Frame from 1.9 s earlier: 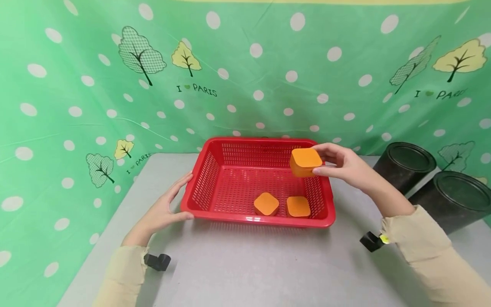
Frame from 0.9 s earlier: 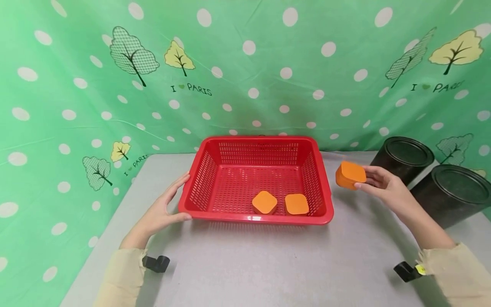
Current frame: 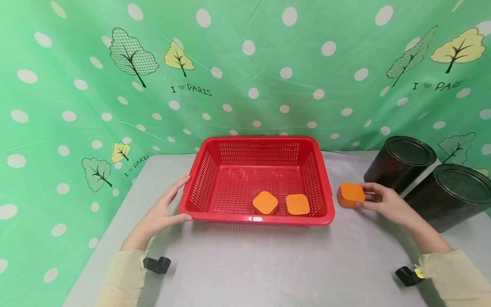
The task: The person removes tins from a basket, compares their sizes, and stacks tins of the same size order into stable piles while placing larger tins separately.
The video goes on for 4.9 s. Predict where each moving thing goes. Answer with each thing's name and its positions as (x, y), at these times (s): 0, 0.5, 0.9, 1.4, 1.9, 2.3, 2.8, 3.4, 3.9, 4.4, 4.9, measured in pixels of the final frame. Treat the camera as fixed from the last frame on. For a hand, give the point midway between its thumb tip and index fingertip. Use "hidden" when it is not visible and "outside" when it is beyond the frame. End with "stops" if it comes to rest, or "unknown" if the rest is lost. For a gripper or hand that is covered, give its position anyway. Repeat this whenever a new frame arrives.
right hand: (357, 196) (360, 190) (364, 183) (357, 179) (350, 174) (342, 168) (318, 156) (268, 141) (255, 178) (259, 201) (262, 206)

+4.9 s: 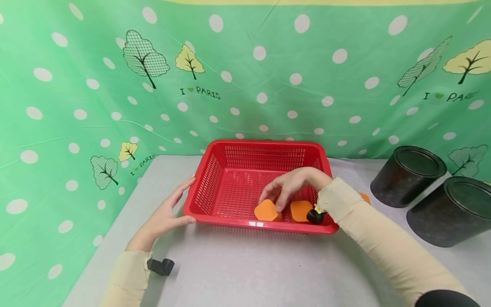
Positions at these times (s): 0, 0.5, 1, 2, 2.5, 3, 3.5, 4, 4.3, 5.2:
small orange square tin: (267, 211) (268, 211) (268, 211) (256, 194) (262, 173) (317, 166) (362, 181) (369, 195) stops
right hand: (266, 210) (269, 212) (267, 213) (256, 191) (264, 170) (318, 165) (364, 182) (372, 193) (370, 196) (372, 189)

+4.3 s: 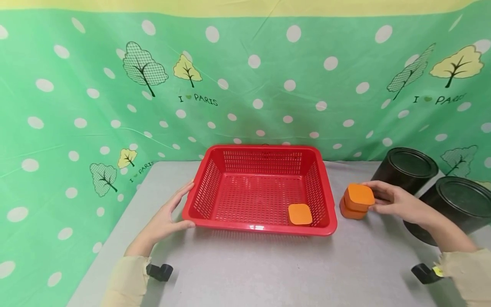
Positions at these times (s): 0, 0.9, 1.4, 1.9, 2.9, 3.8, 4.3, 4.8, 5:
small orange square tin: (300, 214) (300, 214) (300, 214) (300, 214) (300, 214) (300, 214) (291, 218) stops
right hand: (365, 197) (367, 190) (368, 181) (359, 178) (321, 179) (287, 212) (287, 219) stops

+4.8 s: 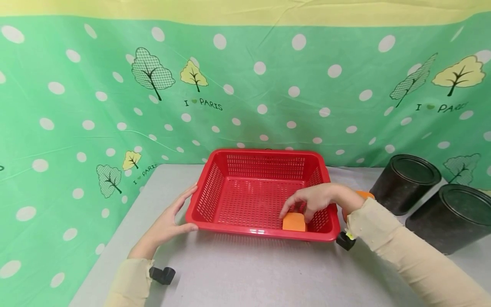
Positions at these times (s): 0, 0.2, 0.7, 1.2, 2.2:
small orange square tin: (294, 222) (294, 222) (293, 221) (291, 206) hidden
right hand: (292, 223) (292, 223) (292, 221) (294, 203) unknown

